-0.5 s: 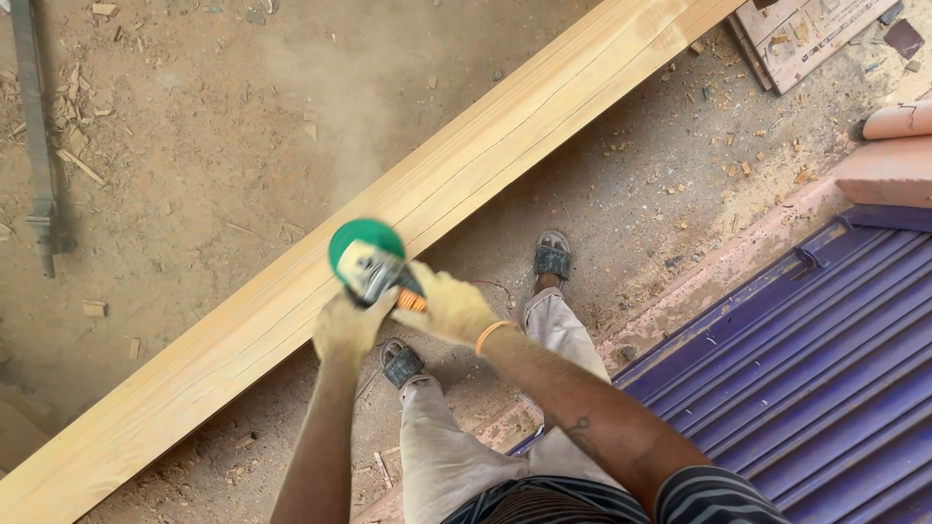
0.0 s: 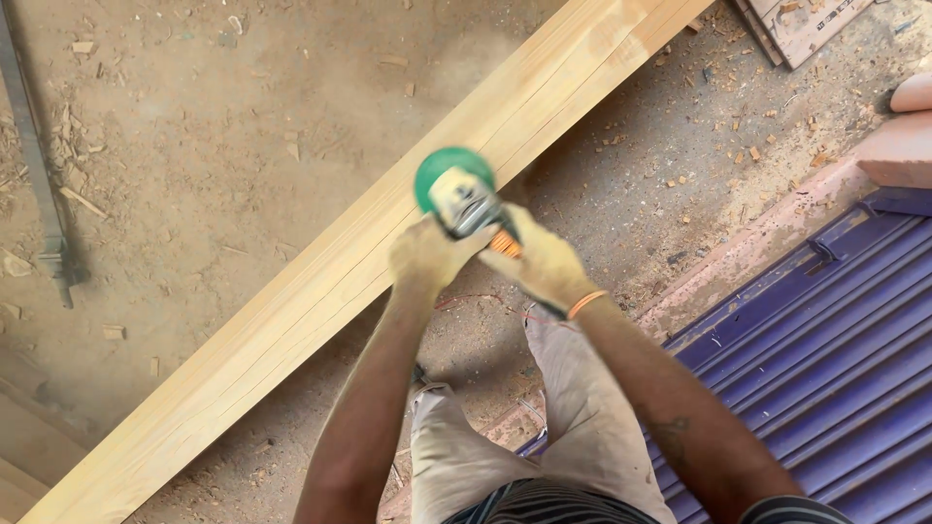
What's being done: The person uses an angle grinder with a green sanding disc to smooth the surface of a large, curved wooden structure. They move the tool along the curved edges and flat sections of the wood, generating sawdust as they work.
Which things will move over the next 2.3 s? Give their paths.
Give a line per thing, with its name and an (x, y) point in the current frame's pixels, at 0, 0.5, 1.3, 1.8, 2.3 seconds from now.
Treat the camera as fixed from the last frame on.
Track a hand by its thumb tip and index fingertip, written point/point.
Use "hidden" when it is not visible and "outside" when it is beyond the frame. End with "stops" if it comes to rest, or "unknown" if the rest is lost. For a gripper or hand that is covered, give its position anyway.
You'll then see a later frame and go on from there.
angle grinder with green sanding disc: (475, 213) (646, 106) (281, 401) (219, 449) (431, 271)
left hand: (494, 236)/(440, 237) (668, 127)/(591, 117) (296, 423)/(276, 413) (238, 457)/(219, 460) (437, 299)/(413, 276)
right hand: (484, 258)/(503, 206) (641, 149)/(651, 128) (291, 436)/(295, 384) (226, 487)/(238, 427) (438, 305)/(449, 278)

